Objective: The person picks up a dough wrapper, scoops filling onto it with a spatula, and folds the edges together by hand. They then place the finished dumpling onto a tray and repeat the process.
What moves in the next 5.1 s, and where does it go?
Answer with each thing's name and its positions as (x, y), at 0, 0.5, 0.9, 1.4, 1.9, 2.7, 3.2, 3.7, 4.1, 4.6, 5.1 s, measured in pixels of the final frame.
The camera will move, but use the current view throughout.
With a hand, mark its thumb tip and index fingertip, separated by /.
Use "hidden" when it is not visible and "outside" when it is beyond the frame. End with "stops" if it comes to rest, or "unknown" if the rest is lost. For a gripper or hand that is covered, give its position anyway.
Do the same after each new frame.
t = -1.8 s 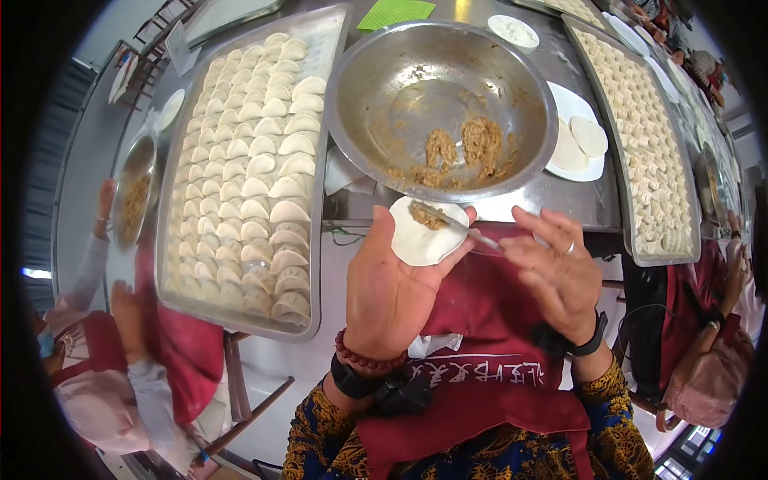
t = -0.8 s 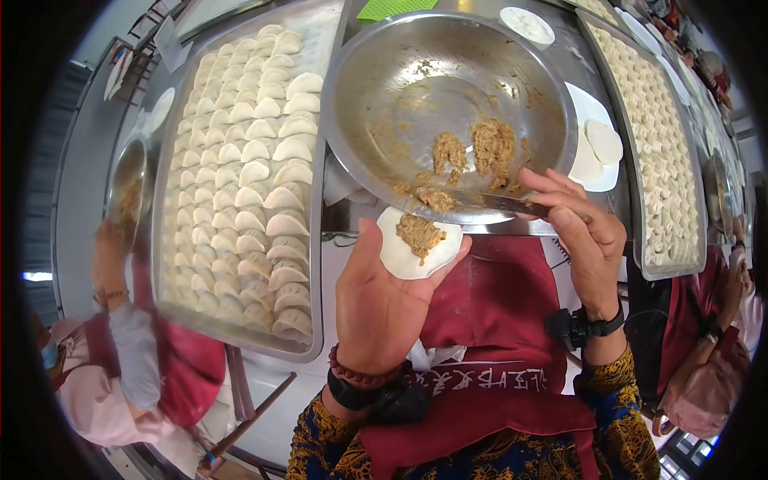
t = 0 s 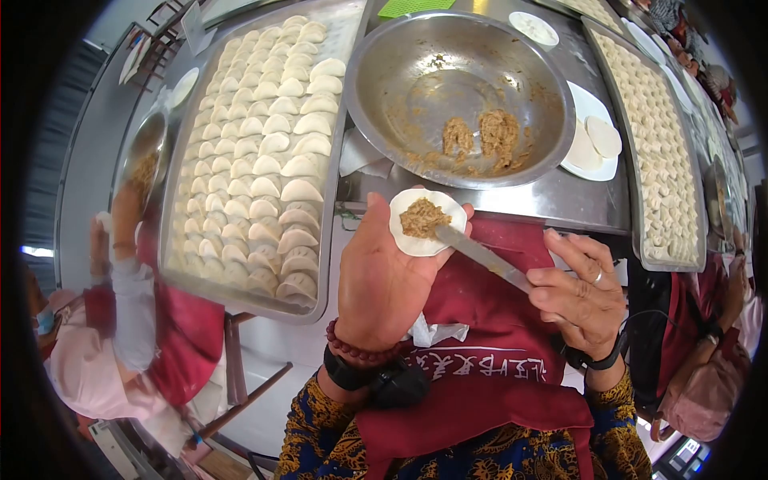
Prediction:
dumpling wrapper with filling: (427, 222) (429, 226) (454, 230) (471, 238) (489, 257) (487, 262) (483, 255) (478, 262) (478, 260) (478, 270) (477, 269)
metal spatula: (486, 257) (511, 250) (529, 165) (523, 157) stops
left hand: (373, 194)/(435, 190) (378, 198)/(440, 196) (406, 199)/(463, 204) (417, 204)/(477, 204) (440, 216)/(498, 222) (506, 271)/(509, 236) (471, 262)/(486, 225) (480, 271)/(484, 221) (483, 272)/(487, 231) (490, 284)/(482, 226) (484, 279)/(486, 230)
right hand: (527, 313)/(525, 298) (557, 292)/(557, 281) (553, 183)/(552, 171) (555, 179)/(550, 164) (527, 278)/(530, 262) (505, 265)/(500, 256) (505, 264)/(508, 223) (511, 254)/(490, 238) (505, 255)/(501, 243) (500, 262)/(497, 249) (496, 270)/(492, 247)

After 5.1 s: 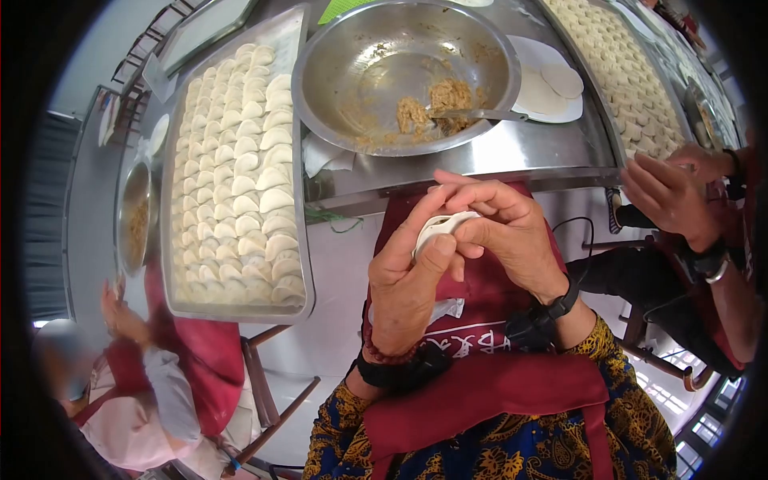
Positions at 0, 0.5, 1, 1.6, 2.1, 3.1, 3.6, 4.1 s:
dumpling wrapper with filling: (440, 229) (446, 248) (439, 248) (423, 266) (421, 239) (438, 231) (450, 233) (448, 238)
left hand: (447, 237)/(441, 189) (466, 256)/(463, 208) (392, 217)/(445, 209) (382, 212)/(444, 223) (380, 207)/(442, 208) (400, 204)/(453, 201) (423, 210)/(458, 208) (404, 205)/(455, 204)
right hand: (461, 227)/(451, 204) (464, 243)/(451, 225) (455, 238)/(454, 235) (440, 258)/(432, 252) (438, 232)/(434, 227) (441, 230)/(438, 224) (442, 234)/(442, 215) (446, 230)/(439, 225)

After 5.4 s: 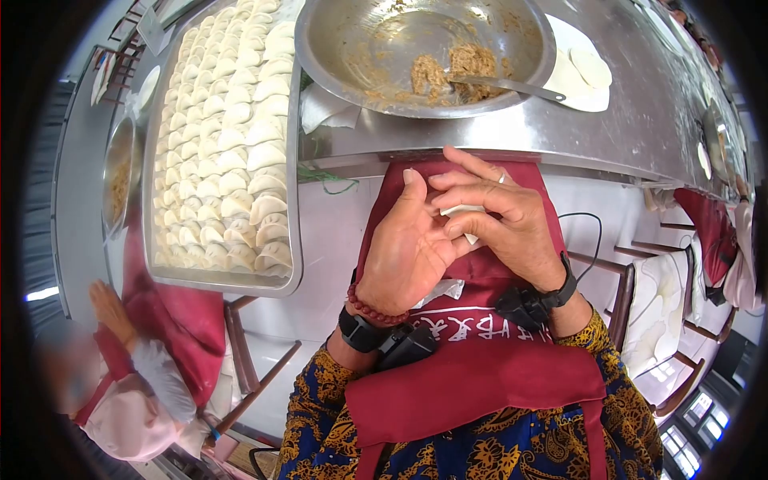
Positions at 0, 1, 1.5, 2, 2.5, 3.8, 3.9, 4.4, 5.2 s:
dumpling wrapper with filling: (462, 216) (458, 211) (457, 205) (451, 221) (464, 219) (464, 202) stops
left hand: (405, 169)/(471, 175) (401, 170)/(469, 174) (404, 171)/(462, 172) (425, 177)/(474, 182) (437, 181)/(479, 176) (431, 185)/(470, 174) stops
right hand: (455, 217)/(444, 206) (459, 211)/(450, 202) (458, 206)/(449, 196) (465, 207)/(457, 200) (473, 207)/(464, 200) (481, 207)/(480, 167) (480, 207)/(478, 168) (485, 201)/(476, 165) (489, 197)/(479, 166)

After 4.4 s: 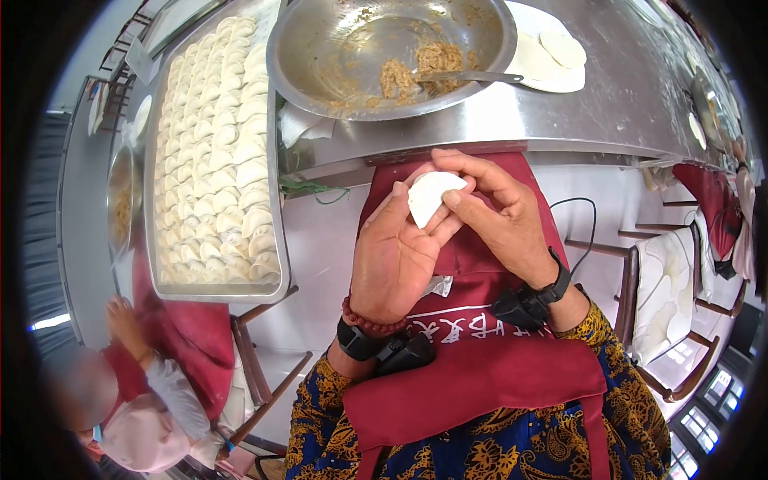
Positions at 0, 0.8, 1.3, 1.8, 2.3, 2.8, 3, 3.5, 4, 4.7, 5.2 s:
dumpling wrapper with filling: (432, 196) (431, 194) (431, 194) (416, 186) (415, 185) (414, 186) (413, 185) (430, 193) (434, 194) (431, 200) (430, 203)
left hand: (394, 179)/(436, 165) (396, 181)/(437, 166) (396, 182)/(435, 166) (383, 182)/(421, 161) unknown
right hand: (456, 193)/(444, 159) (461, 189)/(447, 159) (448, 202)/(446, 160) (452, 215)/(444, 179) (451, 216)/(441, 179) (451, 216)/(440, 181) (452, 215)/(440, 184) (458, 185)/(456, 173) (464, 176)/(452, 173) (447, 205)/(441, 170) (451, 193)/(441, 171)

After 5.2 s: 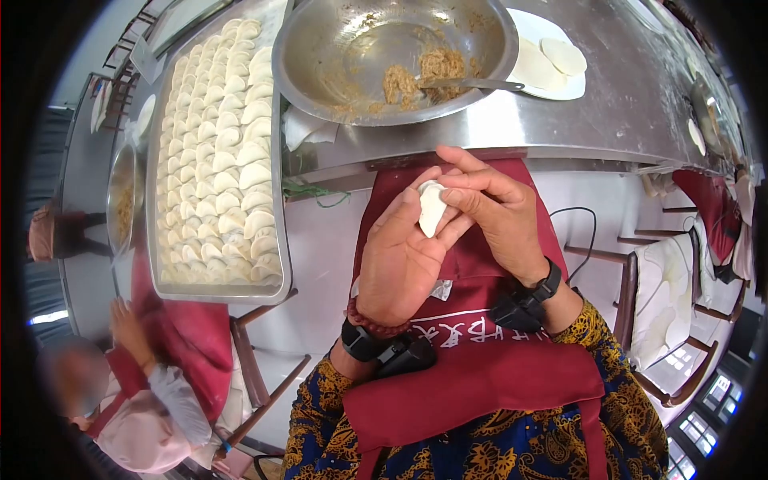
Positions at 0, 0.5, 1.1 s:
dumpling wrapper with filling: (431, 208) (437, 217) (435, 230)
left hand: (404, 188)/(437, 169) (419, 195)/(443, 172) (393, 188)/(450, 185)
right hand: (451, 198)/(442, 177) (450, 204)/(439, 185) (450, 228)/(439, 221)

